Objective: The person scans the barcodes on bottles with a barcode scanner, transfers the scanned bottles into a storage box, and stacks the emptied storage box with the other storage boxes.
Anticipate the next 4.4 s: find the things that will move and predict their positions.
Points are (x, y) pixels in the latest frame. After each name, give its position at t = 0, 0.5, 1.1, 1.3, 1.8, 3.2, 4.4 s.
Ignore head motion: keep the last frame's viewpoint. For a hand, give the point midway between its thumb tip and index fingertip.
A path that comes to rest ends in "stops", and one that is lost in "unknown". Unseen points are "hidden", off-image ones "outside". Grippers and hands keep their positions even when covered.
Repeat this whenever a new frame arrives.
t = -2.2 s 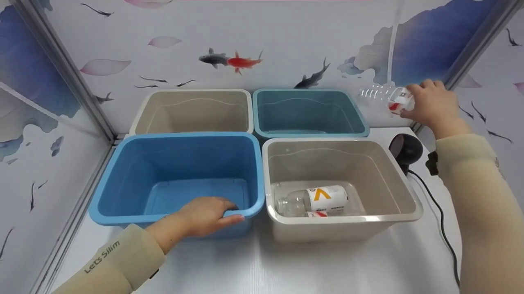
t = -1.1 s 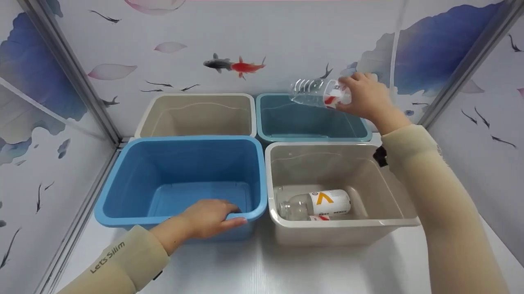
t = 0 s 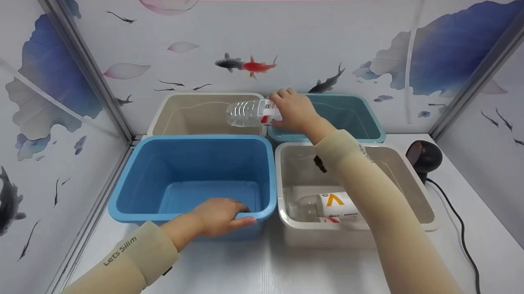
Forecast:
clear water bottle with red and white label: (259, 113) (249, 121) (243, 123) (243, 123) (242, 123) (240, 132) hidden
right hand: (274, 113) (264, 122) (261, 121) (260, 122) (259, 120) (252, 131) (290, 131)

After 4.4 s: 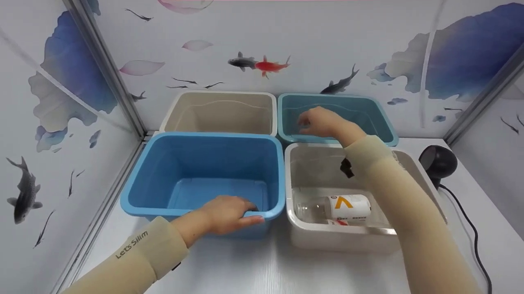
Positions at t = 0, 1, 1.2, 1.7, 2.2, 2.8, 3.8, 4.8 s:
clear bottle with white and orange label: (336, 208) (336, 208) (336, 208) (336, 208) (338, 208) (341, 200) (346, 185) (348, 180)
right hand: (302, 131) (325, 175) (328, 185) (334, 207) (338, 208) (341, 201) (341, 182) (345, 179)

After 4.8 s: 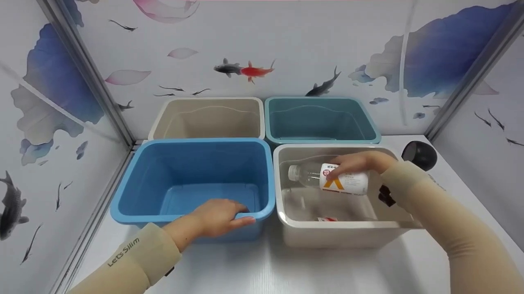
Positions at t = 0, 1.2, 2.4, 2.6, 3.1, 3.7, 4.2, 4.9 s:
clear bottle with white and orange label: (330, 177) (368, 130) (402, 135) (400, 139) (392, 137) (393, 137) (396, 135) (404, 122)
right hand: (332, 177) (371, 128) (399, 130) (397, 135) (389, 140) (391, 139) (395, 135) (405, 122)

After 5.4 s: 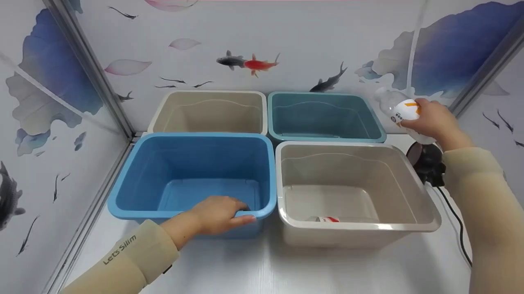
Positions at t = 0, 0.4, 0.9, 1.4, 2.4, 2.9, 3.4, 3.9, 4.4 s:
clear bottle with white and orange label: (407, 114) (398, 107) (370, 110) (342, 115) (319, 121) (316, 124) (312, 131) stops
right hand: (408, 114) (400, 108) (376, 110) (350, 117) (327, 124) (324, 126) (325, 130) (325, 141) (323, 192)

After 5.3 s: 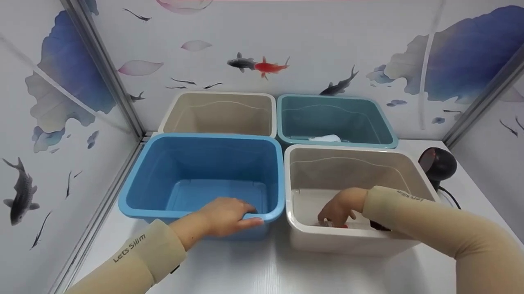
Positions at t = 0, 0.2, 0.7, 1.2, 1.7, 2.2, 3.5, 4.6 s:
clear water bottle with red and white label: (344, 226) (344, 226) (347, 222) (343, 211) (347, 191) (351, 181) (349, 180) (347, 179)
right hand: (335, 230) (338, 229) (337, 227) (327, 211) (334, 186) (337, 178) (336, 178) (335, 172)

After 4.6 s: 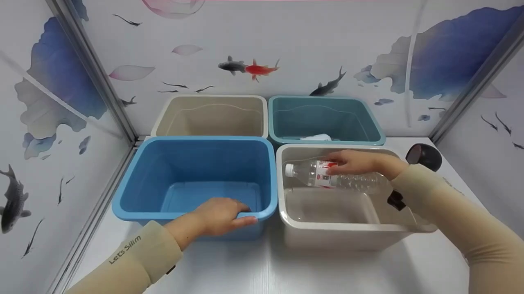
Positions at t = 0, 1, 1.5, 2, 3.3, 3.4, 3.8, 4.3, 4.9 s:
clear water bottle with red and white label: (337, 176) (338, 171) (337, 169) (338, 169) (367, 136) (375, 131) (391, 127) (414, 125) (431, 135)
right hand: (327, 170) (330, 167) (332, 167) (331, 165) (362, 130) (367, 126) (381, 124) (404, 125) (424, 138)

